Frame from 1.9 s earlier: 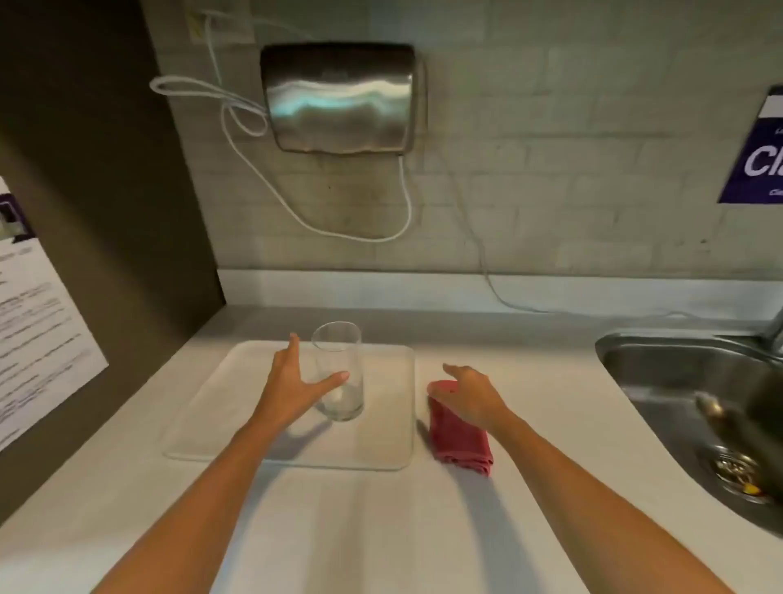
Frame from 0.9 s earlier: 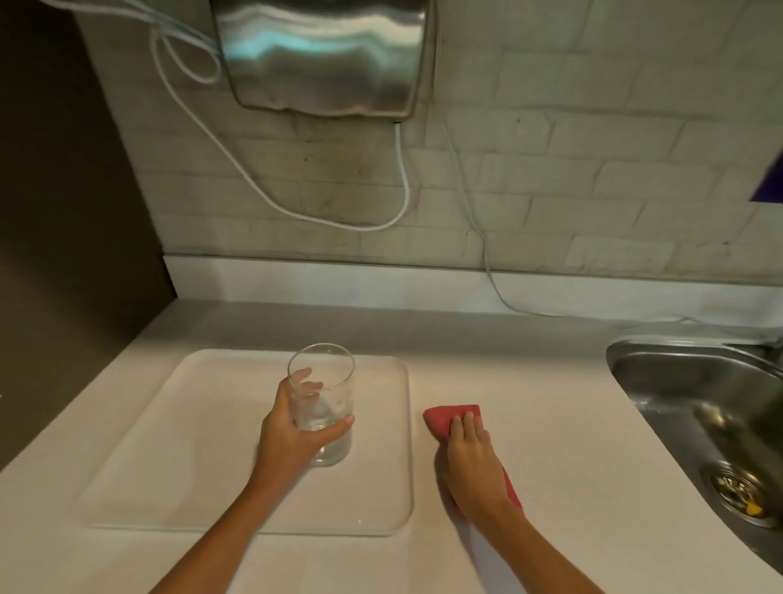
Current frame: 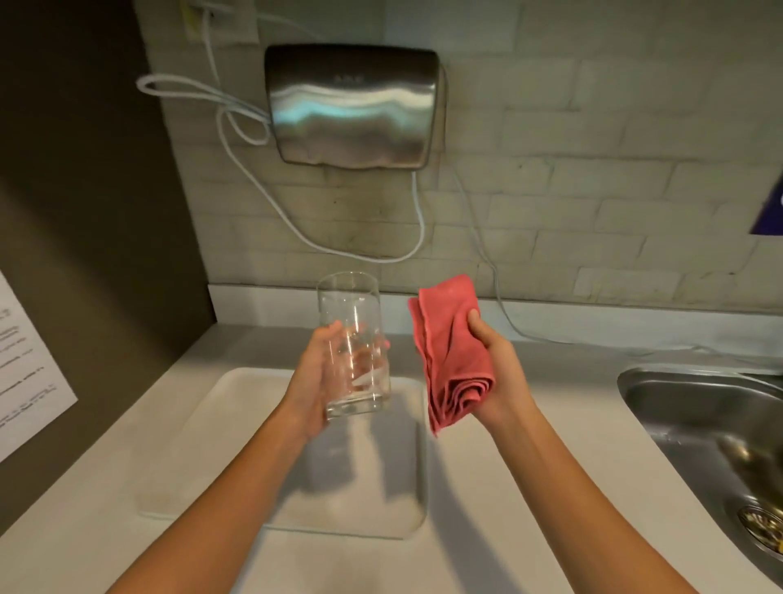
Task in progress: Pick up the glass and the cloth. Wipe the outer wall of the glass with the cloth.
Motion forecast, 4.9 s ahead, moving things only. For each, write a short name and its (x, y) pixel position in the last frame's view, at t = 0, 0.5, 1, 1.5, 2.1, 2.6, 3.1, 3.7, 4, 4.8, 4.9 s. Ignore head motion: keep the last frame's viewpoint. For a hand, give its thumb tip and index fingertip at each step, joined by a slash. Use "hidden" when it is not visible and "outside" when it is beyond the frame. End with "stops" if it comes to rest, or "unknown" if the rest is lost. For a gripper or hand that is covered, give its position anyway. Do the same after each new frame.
clear drinking glass: (354, 344) (345, 357) (339, 350) (341, 346) (344, 342) (344, 343) (341, 338) (352, 354) (345, 352) (351, 342) (354, 337)
red cloth: (451, 353) (325, 344) (307, 324) (311, 347) (319, 347) (329, 312) (305, 368) (320, 326) (328, 321) (334, 309) (336, 293)
right hand: (463, 310)/(426, 305) (308, 374)/(310, 340) (309, 347)/(305, 322) (326, 364)/(312, 337) (333, 363)/(319, 336) (338, 331)/(331, 302) (323, 374)/(316, 363) (333, 340)/(321, 320) (338, 332)/(328, 311) (340, 324)/(333, 308) (342, 311)/(336, 287)

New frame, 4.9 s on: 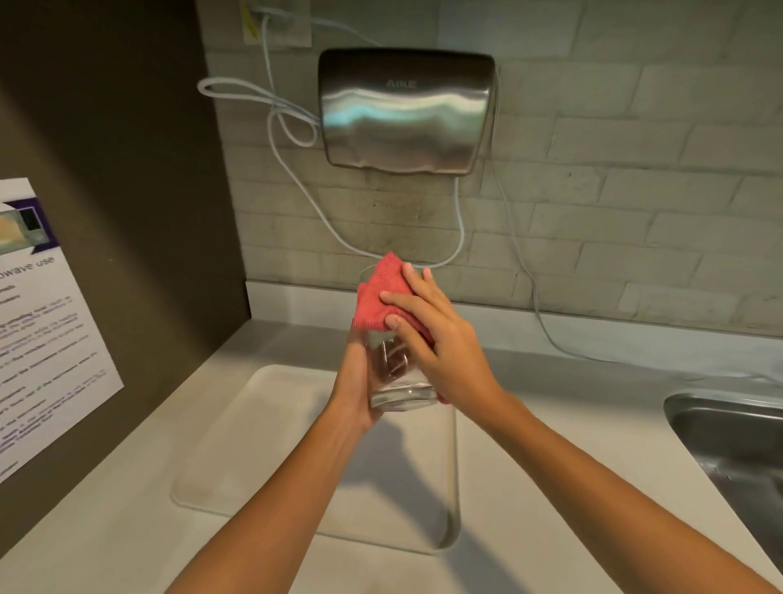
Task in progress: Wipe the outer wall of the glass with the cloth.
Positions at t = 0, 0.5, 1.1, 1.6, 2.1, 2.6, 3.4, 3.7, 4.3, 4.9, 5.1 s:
clear drinking glass: (398, 344) (393, 348) (407, 346) (401, 346) (390, 353) (384, 328) (405, 341) (389, 342) (392, 337) (374, 320) (383, 336)
red cloth: (387, 300) (390, 311) (404, 286) (381, 312) (376, 312) (363, 321) (400, 270) (379, 297) (382, 270) (359, 321) (379, 273)
left hand: (375, 303)/(422, 311) (372, 307)/(418, 313) (386, 307)/(424, 315) (375, 314)/(410, 310) (370, 322)/(414, 324) (358, 313)/(398, 316) (399, 296)/(420, 315) (366, 301)/(419, 315) (370, 304)/(414, 319) (353, 314)/(392, 320) (357, 304)/(405, 314)
right hand: (389, 318)/(383, 293) (401, 331)/(401, 286) (405, 304)/(405, 268) (386, 328)/(379, 291) (361, 350)/(376, 288) (374, 345)/(367, 299) (404, 287)/(410, 252) (388, 318)/(386, 279) (389, 290)/(388, 255) (373, 344)/(370, 300) (388, 296)/(388, 258)

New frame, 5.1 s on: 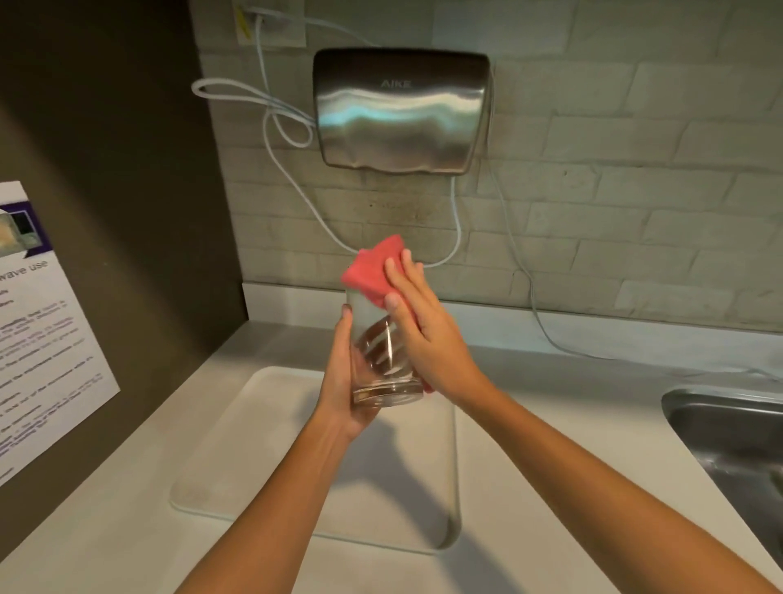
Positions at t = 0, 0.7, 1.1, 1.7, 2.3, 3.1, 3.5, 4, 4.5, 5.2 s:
clear drinking glass: (382, 336) (393, 334) (387, 340) (369, 333) (367, 328) (361, 330) (373, 340) (377, 352) (379, 348) (381, 362)
red cloth: (377, 273) (399, 273) (375, 285) (351, 336) (356, 307) (367, 300) (352, 300) (345, 315) (364, 286) (354, 296)
left hand: (355, 304)/(403, 313) (361, 303)/(392, 308) (368, 298)/(413, 304) (343, 317)/(388, 328) (352, 323)/(380, 329) (345, 305)/(394, 311) (354, 313)/(394, 314) (360, 323)/(393, 334) (358, 314)/(398, 317) (367, 321)/(407, 320)
right hand: (386, 295)/(386, 258) (401, 297)/(415, 253) (381, 313)/(381, 273) (367, 367)/(360, 318) (373, 341)/(366, 310) (380, 342)/(381, 298) (367, 337)/(362, 299) (365, 340)/(353, 312) (378, 318)/(374, 285) (369, 328)/(360, 312)

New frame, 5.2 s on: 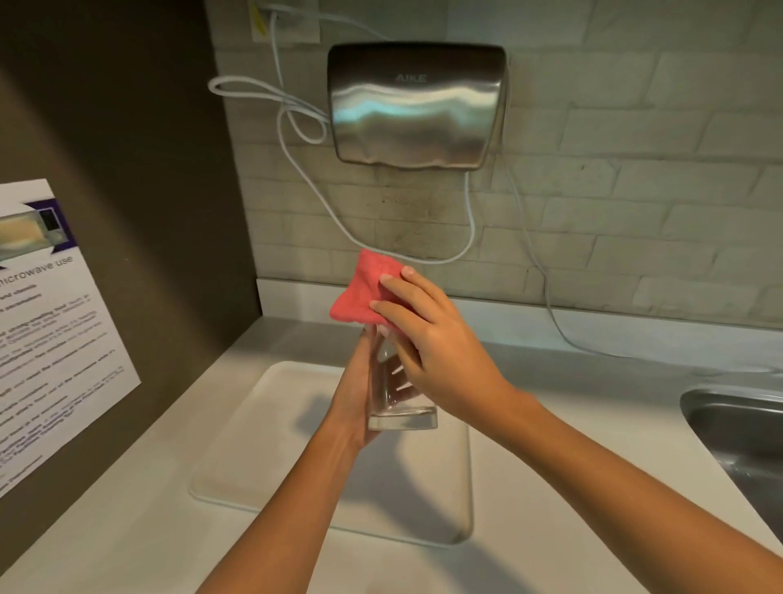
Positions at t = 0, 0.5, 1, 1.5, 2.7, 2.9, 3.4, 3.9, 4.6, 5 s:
clear drinking glass: (396, 358) (403, 353) (397, 349) (396, 338) (376, 330) (390, 332) hidden hidden (388, 342) (396, 349)
red cloth: (369, 291) (381, 291) (411, 280) (380, 309) (363, 347) (368, 327) (358, 366) (356, 366) (374, 281) (389, 283)
left hand: (382, 317)/(422, 316) (372, 322)/(415, 311) (363, 313)/(408, 309) (375, 314)/(409, 321) (361, 332)/(416, 321) (375, 328)/(395, 328) unknown
right hand: (385, 323)/(376, 308) (401, 315)/(393, 297) (416, 307)/(414, 274) (398, 340)/(392, 304) (388, 372)/(377, 335) (389, 348)/(379, 316) (383, 385)/(370, 354) (383, 386)/(368, 350) (389, 306)/(385, 271) (402, 308)/(402, 272)

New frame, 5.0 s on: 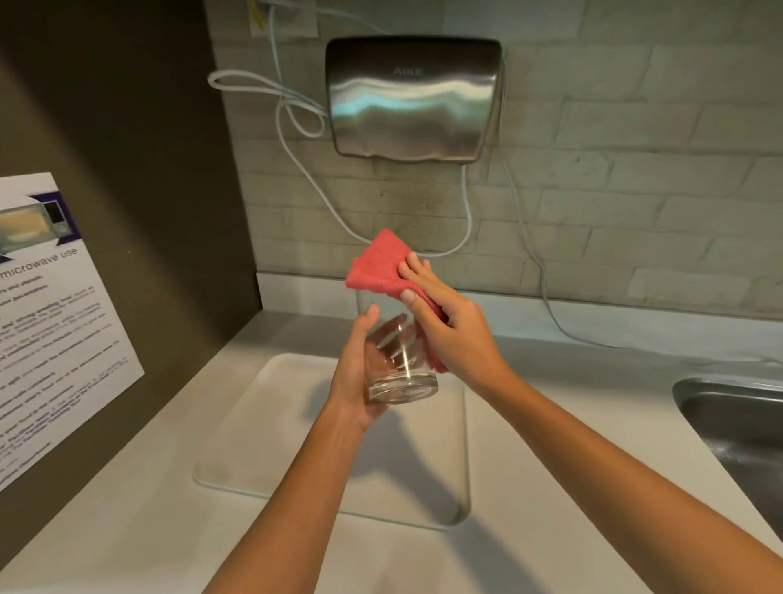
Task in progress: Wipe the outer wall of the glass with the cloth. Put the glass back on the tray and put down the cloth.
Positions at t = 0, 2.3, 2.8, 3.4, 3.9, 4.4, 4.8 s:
clear drinking glass: (394, 337) (369, 347) (371, 350) (373, 354) (398, 362) (387, 363) (380, 390)
red cloth: (387, 272) (397, 331) (377, 336) (399, 337) (385, 320) (472, 368) (517, 408)
left hand: (388, 304)/(425, 318) (355, 319)/(382, 309) (367, 311)/(395, 315) (365, 320)/(407, 319) (392, 323)/(425, 332) (388, 338)/(397, 346) (410, 397)/(372, 362)
right hand: (400, 297)/(400, 262) (422, 371)/(407, 323) (423, 361)/(387, 337) (428, 370)/(406, 330) (402, 338)/(383, 309) (491, 336)/(471, 327) (532, 381)/(514, 376)

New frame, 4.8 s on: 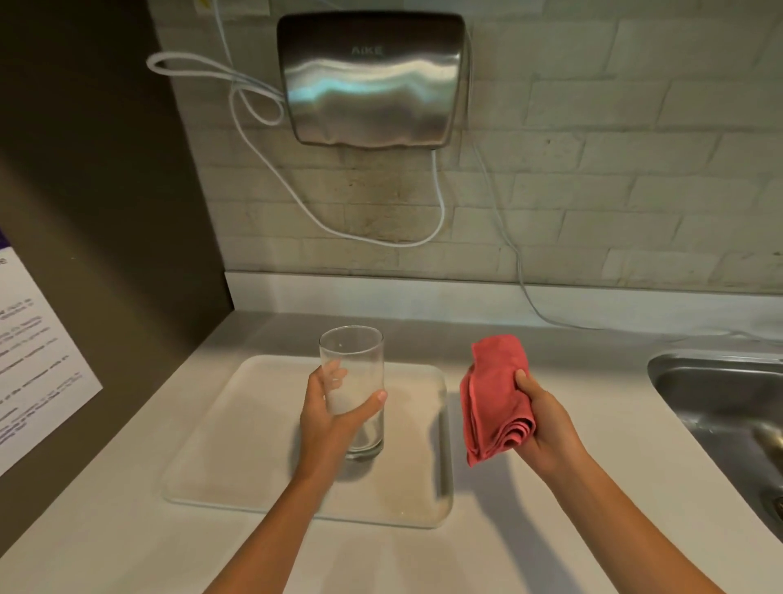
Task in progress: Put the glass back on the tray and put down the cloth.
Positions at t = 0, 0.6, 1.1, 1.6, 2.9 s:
red cloth: (495, 399) (526, 425) (514, 422) (525, 428) (502, 445)
left hand: (385, 396)/(345, 362) (390, 398)/(349, 367) (389, 400)/(327, 368) (555, 403)/(552, 406) (493, 433)/(468, 396)
right hand: (510, 371)/(491, 367) (538, 397)/(512, 397) (526, 392)/(500, 394) (532, 389)/(508, 400) (509, 422)/(508, 426)

